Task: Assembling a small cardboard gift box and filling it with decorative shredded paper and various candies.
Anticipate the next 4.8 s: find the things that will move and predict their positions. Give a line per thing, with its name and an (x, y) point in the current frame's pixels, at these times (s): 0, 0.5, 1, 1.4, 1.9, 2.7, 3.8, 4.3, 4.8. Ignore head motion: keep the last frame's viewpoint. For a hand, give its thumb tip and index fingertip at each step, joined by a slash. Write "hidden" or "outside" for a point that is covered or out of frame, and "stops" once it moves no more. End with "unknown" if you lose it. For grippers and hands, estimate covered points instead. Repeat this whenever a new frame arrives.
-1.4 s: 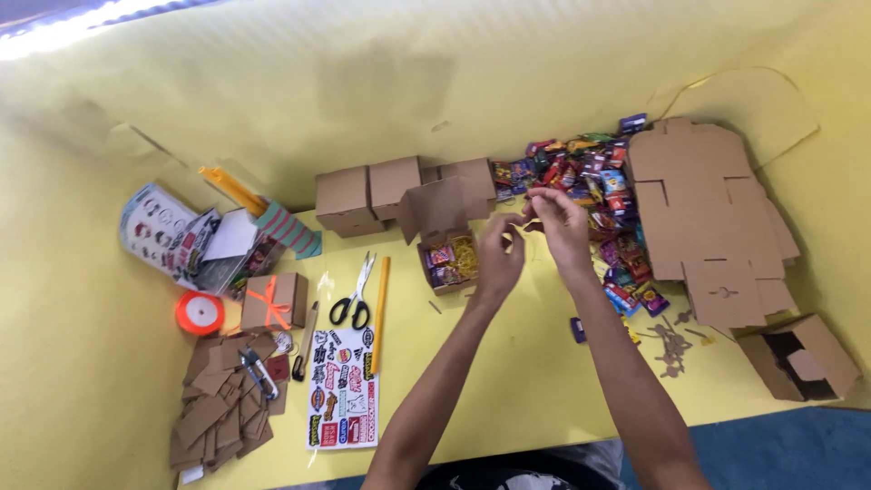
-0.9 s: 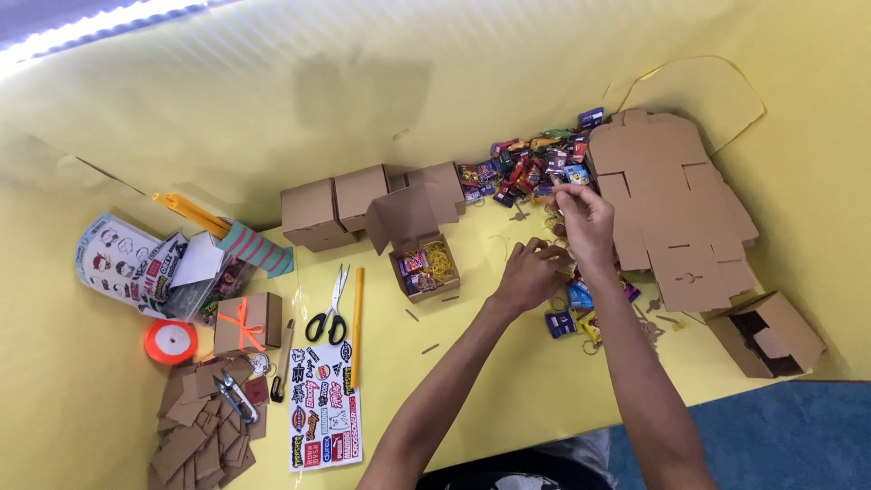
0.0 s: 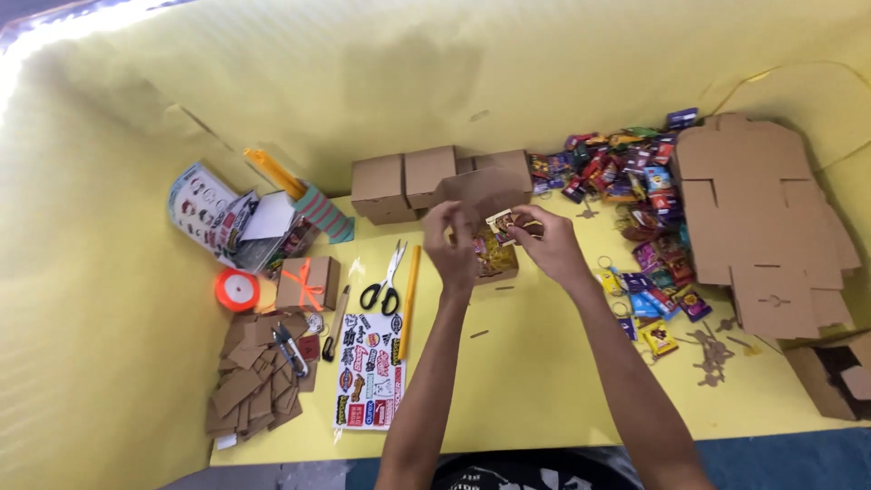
small brown and white candy packet: (502, 227) (478, 244) (484, 255) stops
left hand: (459, 212)/(460, 204) (434, 239)/(419, 225) (444, 247)/(438, 230) (445, 247)/(457, 247) (442, 247)/(437, 230) (434, 248)/(447, 241) (448, 260)/(459, 239) (450, 249)/(459, 236) (451, 239)/(460, 230)
right hand: (513, 227)/(513, 206) (484, 245)/(493, 246) (516, 231)/(525, 207) (516, 236)/(496, 231) (518, 233)/(503, 225) (514, 239)/(507, 223) (502, 255)/(493, 238) (518, 247)/(495, 239) (542, 234)/(515, 212)

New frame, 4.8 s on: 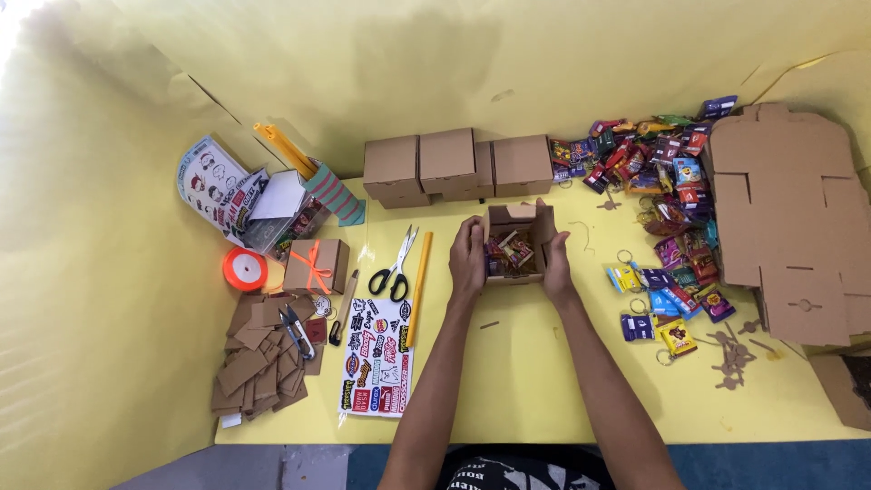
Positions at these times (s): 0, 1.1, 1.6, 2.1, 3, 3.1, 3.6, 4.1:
small cardboard gift box with hinged lid: (517, 250) (507, 254) (515, 243) (505, 224) (504, 229) stops
left hand: (474, 226)/(483, 217) (485, 248)/(489, 222) (495, 245)/(509, 216) (496, 230)/(497, 218) (493, 225)/(494, 220) stops
right hand: (569, 224)/(541, 200) (523, 248)/(514, 227) (542, 232)/(533, 218) (507, 221)/(514, 207) (520, 217)/(519, 195) (518, 217)/(519, 196) (509, 226)/(517, 198) (509, 225)/(514, 202)

